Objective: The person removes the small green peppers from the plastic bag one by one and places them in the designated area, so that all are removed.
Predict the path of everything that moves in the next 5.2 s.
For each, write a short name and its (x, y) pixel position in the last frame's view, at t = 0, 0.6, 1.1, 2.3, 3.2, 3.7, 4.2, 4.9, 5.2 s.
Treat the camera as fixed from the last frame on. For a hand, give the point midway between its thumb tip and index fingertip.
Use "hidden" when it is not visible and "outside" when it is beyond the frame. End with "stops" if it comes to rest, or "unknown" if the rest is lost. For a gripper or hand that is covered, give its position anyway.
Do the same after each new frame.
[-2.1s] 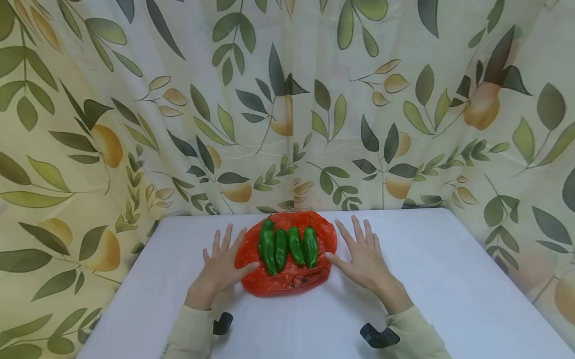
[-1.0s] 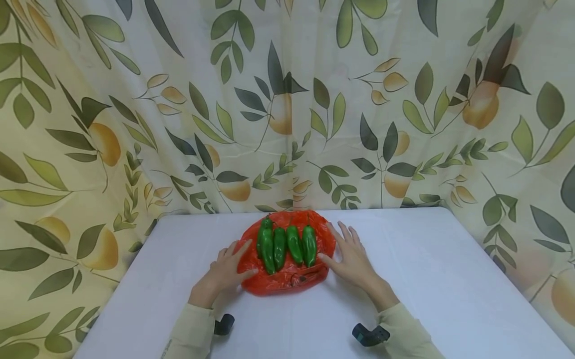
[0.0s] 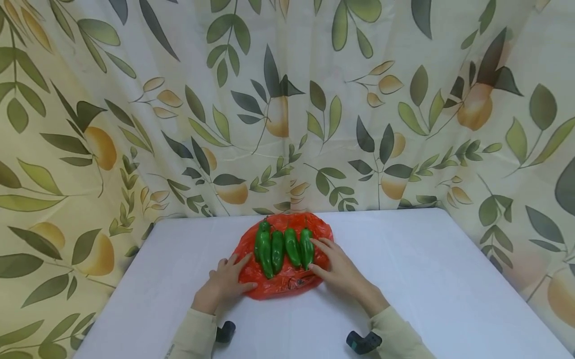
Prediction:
small green pepper: (306, 247) (306, 247) (308, 251) (308, 251) (324, 233) (339, 228) (348, 233) (346, 245) (347, 244)
right hand: (320, 252) (319, 257) (314, 260) (314, 260) (331, 243) (347, 238) (357, 240) (357, 248) (356, 247)

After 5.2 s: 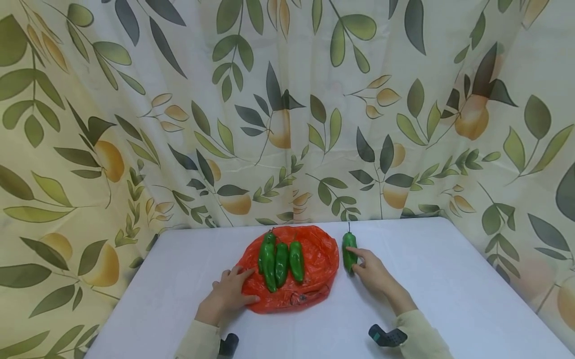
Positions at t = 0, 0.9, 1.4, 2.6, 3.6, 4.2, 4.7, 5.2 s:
small green pepper: (296, 261) (296, 261) (296, 261) (296, 257) (310, 255) (325, 245) (341, 240) (349, 240)
right hand: (359, 256) (349, 246) (325, 254) (301, 262) (313, 261) (331, 250) (347, 242) (355, 240)

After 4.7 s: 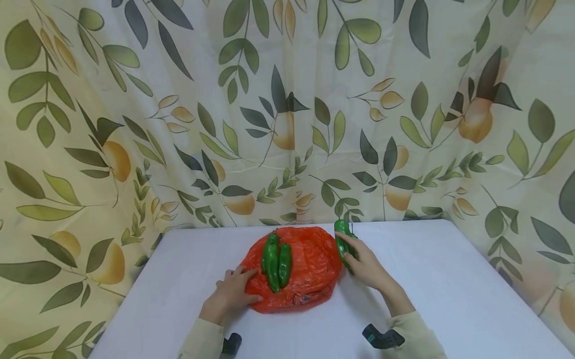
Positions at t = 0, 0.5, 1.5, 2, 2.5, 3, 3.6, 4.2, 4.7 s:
small green pepper: (344, 241) (352, 241) (357, 241) (360, 243) (368, 245) (368, 251) (367, 255) stops
right hand: (350, 243) (358, 241) (362, 243) (366, 244) (373, 246) (373, 252) (373, 253) (373, 246) (347, 244)

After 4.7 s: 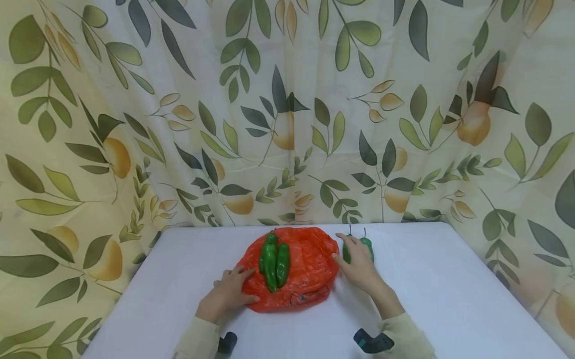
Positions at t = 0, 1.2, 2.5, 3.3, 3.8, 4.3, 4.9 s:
small green pepper: (283, 264) (281, 263) (291, 261) (310, 253) (323, 258) (340, 253) (363, 244)
right hand: (345, 244) (288, 265) (298, 268) (314, 256) (329, 263) (344, 254) (367, 243)

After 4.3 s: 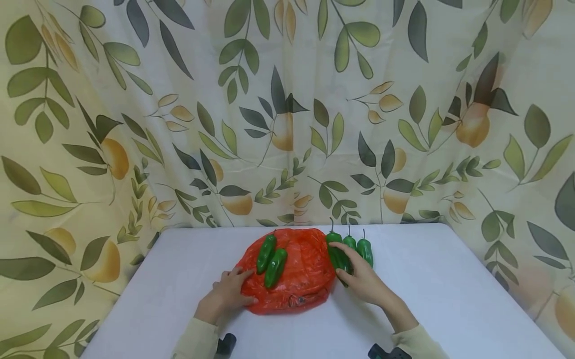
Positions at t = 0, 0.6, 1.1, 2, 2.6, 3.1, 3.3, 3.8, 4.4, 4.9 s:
small green pepper: (339, 254) (362, 246) (382, 247) (382, 260) stops
right hand: (343, 255) (366, 245) (386, 244) (386, 255) (386, 254) (392, 250) (394, 248) (388, 242) (376, 245) (356, 247)

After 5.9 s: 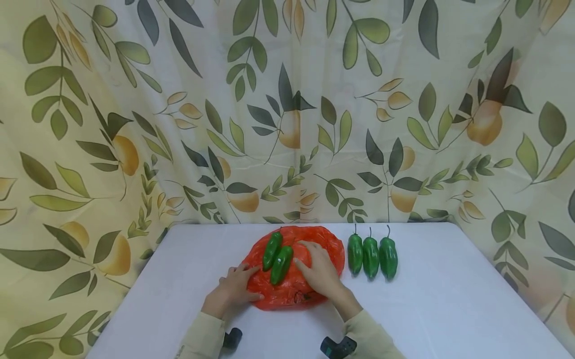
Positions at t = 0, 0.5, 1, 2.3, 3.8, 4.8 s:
small green pepper: (281, 265) (281, 265) (281, 266) (288, 268) (305, 250) (334, 253)
right hand: (306, 250) (292, 261) (286, 276) (295, 276) (310, 255) (340, 259)

